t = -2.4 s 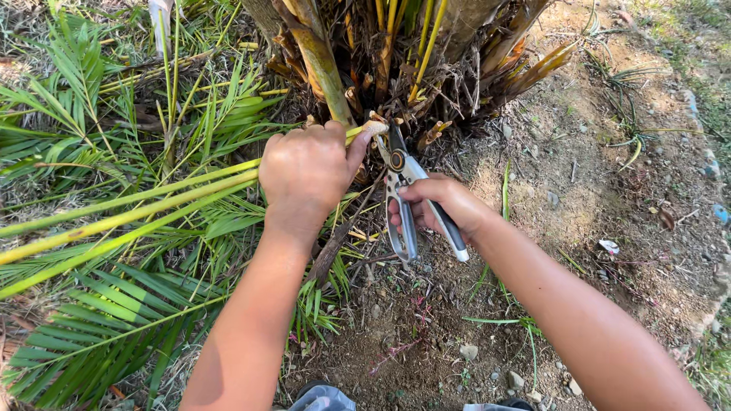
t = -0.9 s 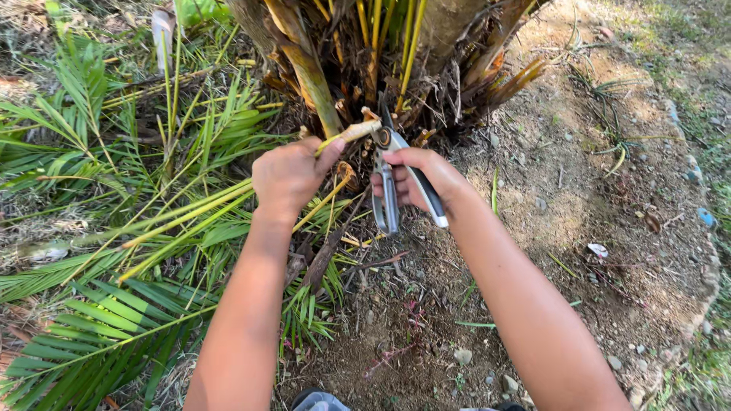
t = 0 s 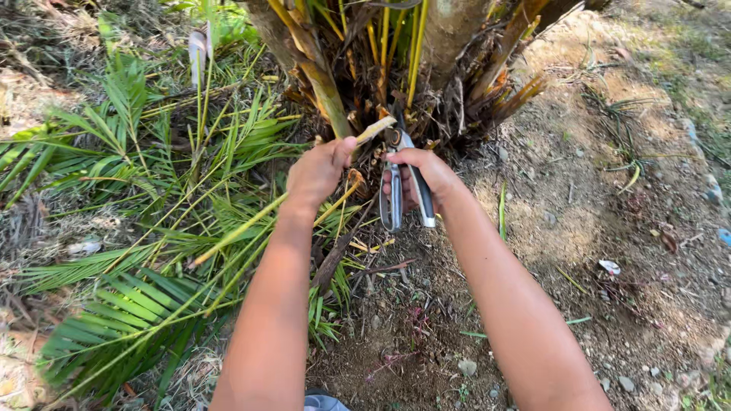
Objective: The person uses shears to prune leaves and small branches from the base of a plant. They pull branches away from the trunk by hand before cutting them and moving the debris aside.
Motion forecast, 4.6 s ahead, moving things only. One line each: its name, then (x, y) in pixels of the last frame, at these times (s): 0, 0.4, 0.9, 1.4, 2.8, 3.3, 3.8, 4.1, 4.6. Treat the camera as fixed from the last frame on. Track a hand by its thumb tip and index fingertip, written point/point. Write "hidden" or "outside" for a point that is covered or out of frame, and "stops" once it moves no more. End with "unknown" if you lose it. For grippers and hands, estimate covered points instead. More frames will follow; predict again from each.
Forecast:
pruning shears: (403, 171) (403, 177) (395, 167) (411, 175) (395, 166) (393, 161) (403, 143) (402, 134) (402, 131)
forked palm stalk with pale base: (286, 196) (286, 229) (293, 232) (289, 235) (302, 204) (309, 210) (212, 177) (275, 245) (266, 222)
left hand: (350, 139)/(343, 159) (372, 145)/(358, 145) (365, 148)/(356, 159) (371, 113)/(364, 113) (376, 120)/(371, 133) (335, 208)/(330, 182) (243, 173)/(269, 136) (360, 229)/(356, 227) (333, 233)/(325, 221)
right hand: (390, 157)/(386, 162) (389, 166)/(393, 167) (391, 140)/(380, 155) (393, 152)/(396, 161) (381, 135)/(381, 155) (376, 144)/(380, 156) (387, 120)/(389, 131) (384, 111)/(388, 121) (375, 112)/(382, 118)

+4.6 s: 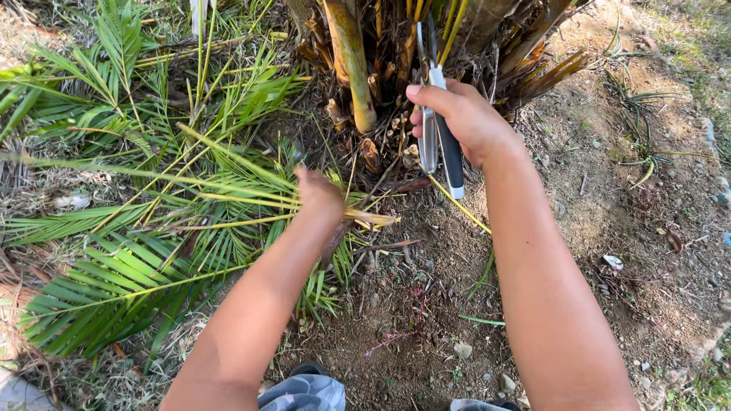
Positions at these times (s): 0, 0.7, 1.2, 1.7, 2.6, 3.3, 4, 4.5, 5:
pruning shears: (437, 114) (427, 215) (457, 209) (473, 236) (412, 214) (443, 224) (495, 183) (504, 190) (500, 192)
forked palm stalk with pale base: (274, 202) (215, 191) (223, 174) stops
dark dead palm sheath: (337, 240) (242, 257) (284, 261) (284, 261) (213, 266) (170, 283) stops
thin yellow stem with leaflets: (460, 205) (460, 205) (444, 220) (434, 229) (336, 232) (227, 200) stops
long thin green palm frond: hidden hidden hidden hidden hidden (459, 34) (487, 18) (506, 16) (310, 85)
left hand: (339, 218)/(332, 204) (282, 227)/(274, 225) (405, 200)/(404, 195) (384, 216)/(384, 216) (314, 237)/(309, 235) (358, 172)/(349, 162) (486, 42)/(474, 55) (521, 33)/(496, 69) (431, 139)/(439, 172)
right hand: (412, 89)/(415, 96) (399, 226)/(412, 211) (437, 209)/(455, 206) (449, 231)/(462, 224) (398, 224)/(411, 209) (422, 225)/(434, 206) (472, 191)/(486, 187) (471, 183)/(483, 187) (479, 187)/(486, 199)

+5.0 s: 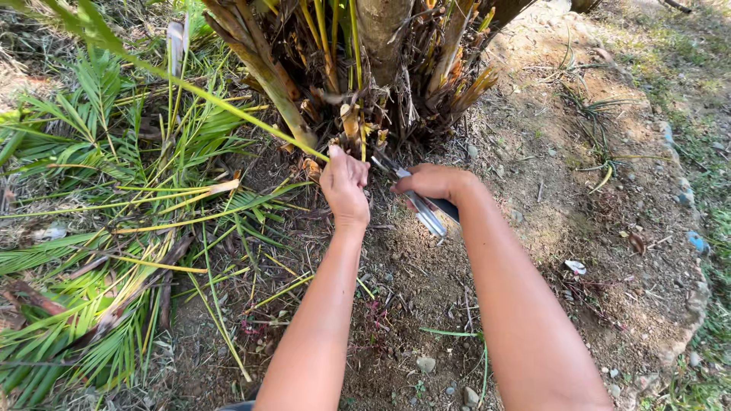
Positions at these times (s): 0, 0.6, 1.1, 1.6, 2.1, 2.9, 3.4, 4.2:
pruning shears: (416, 194) (378, 172) (382, 166) (389, 173) (379, 170) (383, 171) (409, 187) (452, 224)
long thin green palm frond: (228, 108) (213, 204) (209, 206) (240, 135) (248, 172) (260, 233) stops
small yellow-stemmed palm frond: hidden hidden hidden hidden hidden hidden (380, 25) (451, 176)
left hand: (330, 149)/(347, 179) (308, 190)/(330, 210) (291, 188)/(314, 202) (285, 184)/(277, 185) (328, 40)/(325, 33) (285, 61)/(298, 82) (389, 68)/(377, 72) (424, 172)/(415, 171)
right hand: (393, 191)/(405, 201) (358, 162)/(365, 170) (359, 163)/(373, 168) (364, 173)/(379, 174) (353, 172)/(370, 154) (355, 173)/(373, 160) (366, 173)/(371, 161) (434, 243)/(444, 228)

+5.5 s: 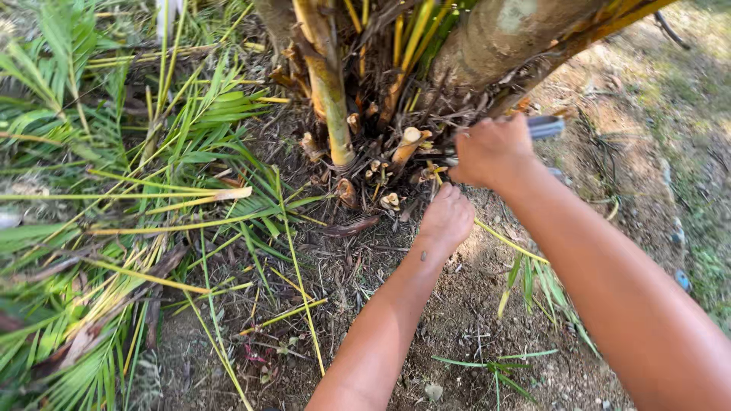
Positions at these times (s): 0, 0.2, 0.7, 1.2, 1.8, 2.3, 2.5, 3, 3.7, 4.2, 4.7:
pruning shears: (508, 143) (509, 144) (503, 145) (497, 143) (486, 232) (453, 233) (456, 237) (441, 243) (366, 222) (356, 223) (362, 224)
small yellow-stemmed palm frond: (503, 240) (500, 240) (501, 249) (491, 259) (301, 314) (194, 281) stops
leafy green palm shoot: hidden hidden hidden hidden hidden (439, 35) (439, 35) (434, 68) (251, 153) (277, 134) (214, 151)
left hand: (463, 214)/(457, 214) (467, 214)/(461, 217) (474, 224)/(481, 219) (467, 234)/(472, 234) (315, 263)/(313, 257) (406, 102)/(415, 90) (405, 94)/(406, 78) (398, 109)/(394, 98) (311, 144)/(333, 154) (315, 154)/(321, 180) (270, 153)/(284, 166)
right hand: (453, 175)/(470, 148) (453, 169)/(459, 149) (462, 158)/(464, 153) (455, 157)/(460, 151) (464, 241)/(482, 222) (421, 225)/(429, 225) (425, 230)/(436, 231) (426, 213)/(413, 230) (371, 183)/(351, 213) (367, 180)/(351, 205) (365, 184)/(357, 205)

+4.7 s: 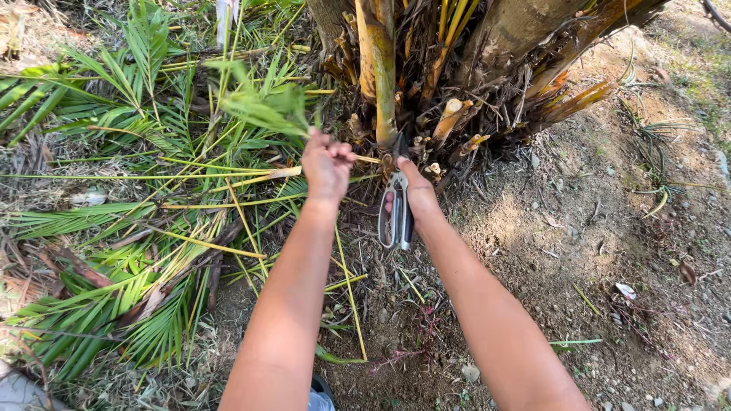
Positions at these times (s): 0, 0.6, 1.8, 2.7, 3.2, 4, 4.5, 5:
pruning shears: (397, 196) (424, 200) (433, 156) (428, 216) (456, 157) (442, 131) (439, 130) (426, 131)
leafy green palm shoot: (280, 114) (339, 177) stops
dry brown leaf scrap: hidden hidden (407, 29) (283, 160) hidden hidden hidden hidden
dry brown frond twig: hidden hidden hidden hidden hidden (282, 120) (293, 149) (290, 148)
left hand: (315, 132)/(327, 143) (419, 115)/(411, 114) (419, 60)/(416, 54) (269, 193)/(267, 188) (431, 29)/(420, 19) (404, 81)/(413, 82) (398, 89)/(407, 84) (395, 95)/(407, 95)
right hand: (401, 158)/(392, 180) (423, 161)/(410, 176) (432, 109)/(412, 127) (409, 213)/(408, 219) (448, 126)/(438, 142) (432, 96)/(424, 114) (426, 101)/(420, 113) (416, 78)/(409, 93)

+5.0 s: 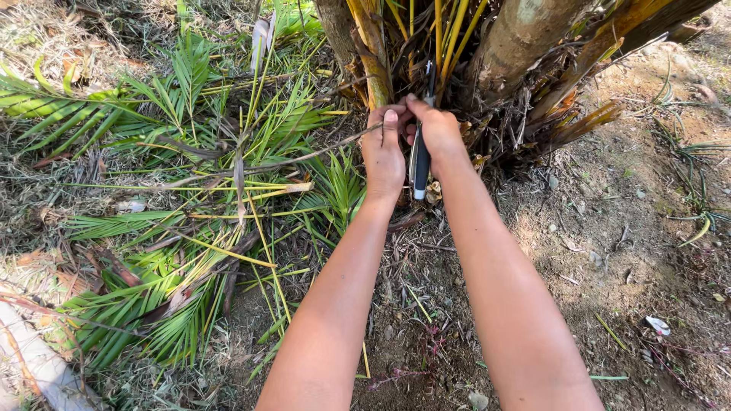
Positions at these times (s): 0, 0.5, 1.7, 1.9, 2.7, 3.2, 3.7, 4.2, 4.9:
pruning shears: (421, 143) (433, 156) (416, 164) (409, 178) (426, 204) (451, 189) (450, 181) (448, 169) (444, 158)
dry brown frond twig: (297, 158) (312, 142) (346, 113) (347, 110) hidden hidden hidden hidden hidden
long yellow palm stalk: hidden hidden hidden hidden outside outside (257, 94) (258, 145) (302, 133)
left hand: (390, 111)/(402, 110) (381, 113)/(393, 110) (393, 41)/(396, 53) (396, 40)/(399, 51) (439, 5)/(434, 17) (422, 32)/(425, 57) (397, 80)/(408, 89) (383, 103)/(393, 119) (360, 120)/(375, 133)
right hand: (411, 94)/(406, 108) (416, 114)/(423, 136) (402, 133)/(406, 149) (398, 150)/(400, 165) (413, 178)/(412, 188) (427, 159)/(429, 174) (430, 146)/(431, 162) (427, 123)/(433, 144) (417, 121)/(431, 144)

